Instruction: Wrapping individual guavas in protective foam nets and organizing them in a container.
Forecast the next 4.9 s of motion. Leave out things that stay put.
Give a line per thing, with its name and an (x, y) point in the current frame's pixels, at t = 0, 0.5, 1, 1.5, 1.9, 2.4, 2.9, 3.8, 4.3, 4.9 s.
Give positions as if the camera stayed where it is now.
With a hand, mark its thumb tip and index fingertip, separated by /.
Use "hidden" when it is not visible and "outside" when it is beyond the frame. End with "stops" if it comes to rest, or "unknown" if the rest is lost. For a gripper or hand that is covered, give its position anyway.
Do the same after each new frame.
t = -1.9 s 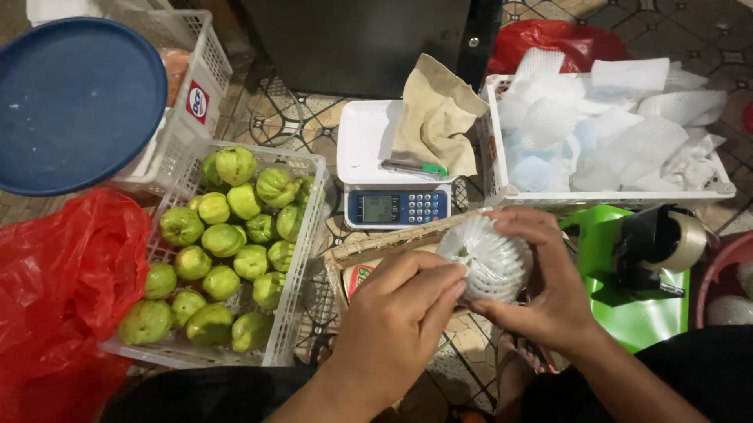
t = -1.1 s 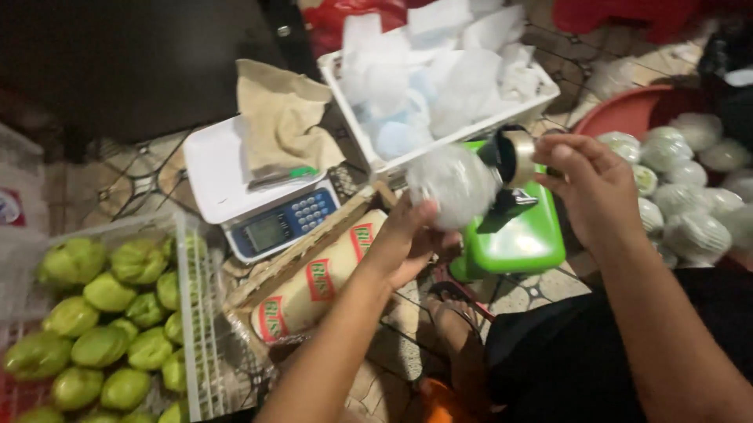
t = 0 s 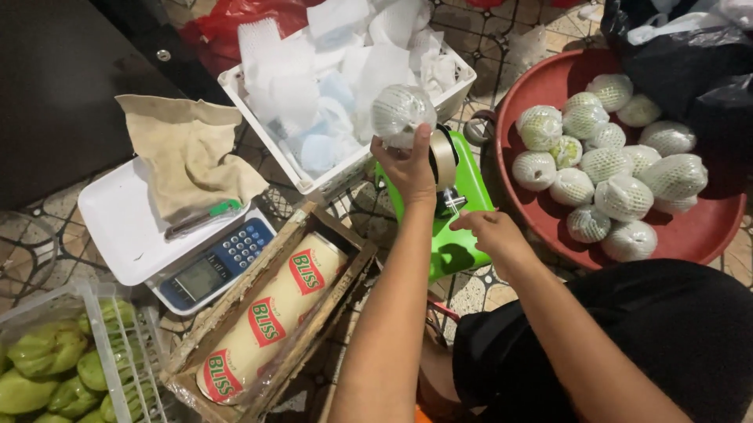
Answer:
guava wrapped in white foam net and film: (402, 115) (385, 162) (379, 193) (363, 210) (356, 214) (322, 233) (308, 274) (325, 334) (306, 343) (305, 350)
left hand: (432, 120)/(385, 127) (394, 166)/(352, 148) (407, 223)/(350, 166) (400, 254)/(329, 174) (352, 230)/(327, 179) (317, 275)/(276, 204) (276, 370)/(172, 273) (226, 393)/(225, 355) outside/(164, 407) (249, 362)/(245, 372)
right hand: (459, 212)/(453, 222) (463, 224)/(465, 233) (436, 227)/(406, 179) (390, 218)/(363, 170) (378, 230)/(356, 177) (373, 236)/(331, 184) (338, 317)/(304, 216) (358, 387)/(297, 267) (376, 361)/(331, 239) (352, 387)/(298, 283)

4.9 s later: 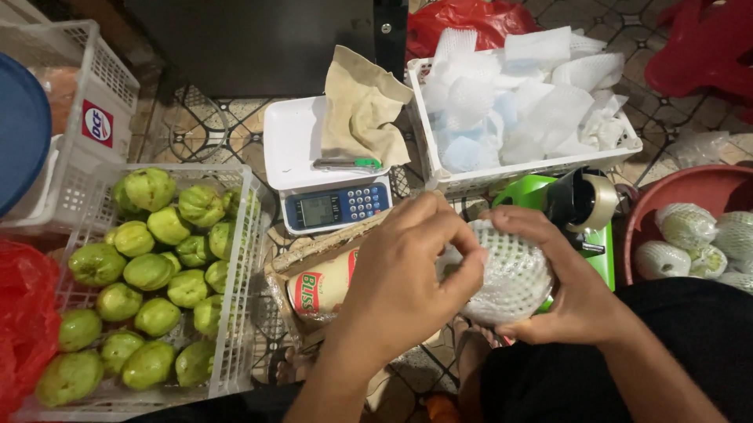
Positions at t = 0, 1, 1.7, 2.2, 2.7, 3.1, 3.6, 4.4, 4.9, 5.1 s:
guava wrapped in white foam net and film: (499, 273) (507, 249) (508, 252) (511, 256) (499, 267) (504, 278) (483, 276) (482, 255) (477, 274) (499, 272)
left hand: (477, 252)/(464, 260) (466, 227)/(456, 233) (459, 260)/(456, 249) (448, 221)/(448, 227) (442, 220)/(439, 206) (445, 221)/(473, 245) (427, 243)/(426, 235) (429, 216)/(423, 213) (433, 223)/(432, 217) (461, 241)/(458, 233)
right hand: (499, 329)/(497, 225) (501, 301)/(520, 208) (500, 305)/(519, 207) (508, 300)/(512, 214) (505, 310)/(497, 224) (539, 299)/(483, 236) (507, 295)/(472, 236) (534, 256)/(462, 230) (538, 233)/(505, 208) (542, 239)/(449, 282)

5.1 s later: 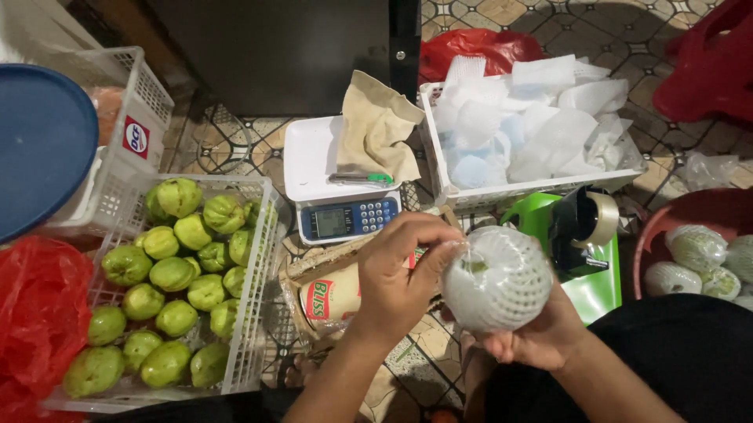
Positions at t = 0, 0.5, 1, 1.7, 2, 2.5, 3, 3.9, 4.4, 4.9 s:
guava wrapped in white foam net and film: (497, 278) (498, 308) (510, 305) (489, 321) (488, 262) (513, 261) (512, 243) (579, 173) (550, 184) (537, 208)
left hand: (457, 244)/(455, 237) (481, 266)/(483, 253) (489, 268)/(496, 257) (473, 273)/(476, 258) (450, 251)/(447, 235) (502, 267)/(484, 266) (500, 236)/(512, 247) (616, 181)/(554, 160) (564, 178)/(517, 174) (556, 218)/(517, 184)
right hand: (539, 251)/(452, 291) (557, 264)/(525, 256) (532, 253)/(495, 234) (514, 306)/(472, 253) (494, 301)/(501, 229) (496, 306)/(543, 237) (585, 288)/(591, 221) (592, 255)/(584, 266) (574, 277)/(566, 286) (569, 289)/(560, 288)

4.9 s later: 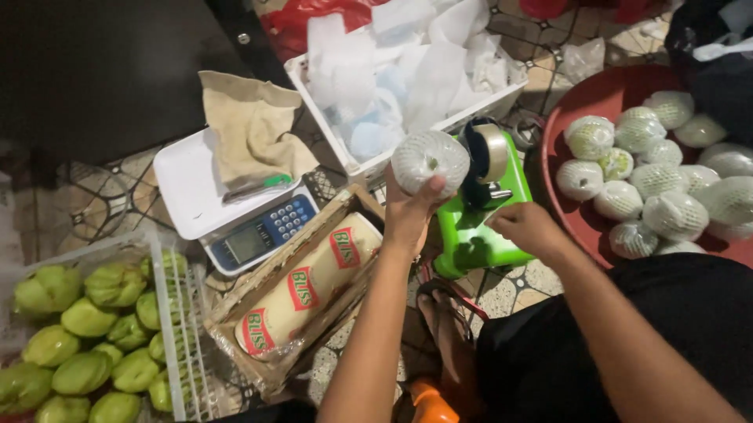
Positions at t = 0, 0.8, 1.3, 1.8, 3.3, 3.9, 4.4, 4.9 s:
guava wrapped in white foam net and film: (431, 165) (451, 269) (447, 263) (405, 246) (416, 209) (415, 208) (422, 213) (504, 189)
left hand: (448, 171)/(407, 145) (442, 317)/(455, 231) (439, 303)/(449, 222) (402, 282)/(434, 202) (427, 206)/(398, 185) (416, 210)/(392, 182) (437, 227)/(399, 180) (462, 198)/(437, 138)
right hand: (493, 224)/(486, 226) (471, 230)/(451, 228) (479, 219)/(452, 202) (474, 214)/(459, 184) (439, 205)/(446, 203) (445, 201)/(452, 181) (462, 200)/(463, 187) (628, 193)/(539, 149)

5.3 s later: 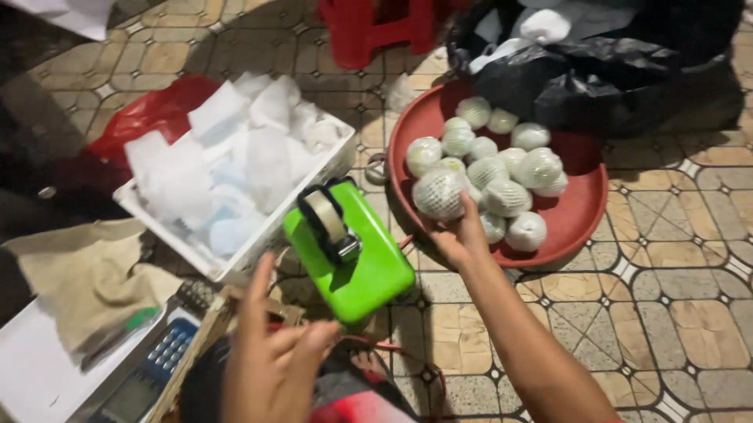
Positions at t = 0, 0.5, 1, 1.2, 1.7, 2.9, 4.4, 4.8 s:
guava wrapped in white foam net and film: (441, 193) (451, 143) hidden hidden hidden hidden hidden hidden
white foam net sleeve: (268, 165) (268, 165) (268, 165) (270, 164) (29, 404) outside outside outside
left hand: (330, 324)/(268, 253) (222, 363)/(201, 330) outside outside (93, 409)/(33, 421) outside outside outside
right hand: (462, 191)/(448, 187) (442, 163)/(443, 163) (277, 139)/(272, 106) (289, 150)/(290, 123) (112, 310)/(97, 301) (163, 367)/(143, 378) outside (63, 355)/(95, 408)

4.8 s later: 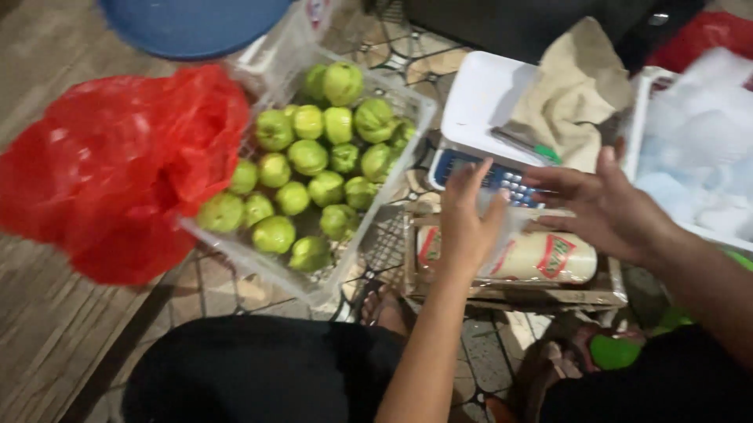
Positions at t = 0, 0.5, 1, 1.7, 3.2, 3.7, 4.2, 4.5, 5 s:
white foam net sleeve: (499, 235) (474, 226) (483, 233) (471, 237) stops
beige cloth: (571, 96) (571, 96) (571, 96) (571, 96) hidden (504, 115) (568, 176) (572, 233) (623, 242)
large ridged green guava: (374, 120) (374, 120) (374, 120) (374, 120) (377, 114) (442, 147) (541, 197) (582, 204) (612, 212)
green-tipped utility knife: (526, 145) (526, 145) (526, 145) (505, 146) (494, 134) hidden hidden hidden hidden
left hand: (504, 190)/(490, 160) (521, 195)/(524, 194) (514, 207)/(494, 215) (433, 200)/(424, 202) (381, 114)/(363, 121) (437, 131)/(442, 117) (547, 224)/(496, 163) (515, 201)/(519, 184) (422, 187)/(423, 203)
right hand: (606, 144)/(525, 177) (597, 181)/(525, 191) (581, 167)/(572, 163) (513, 161)/(523, 152) unknown

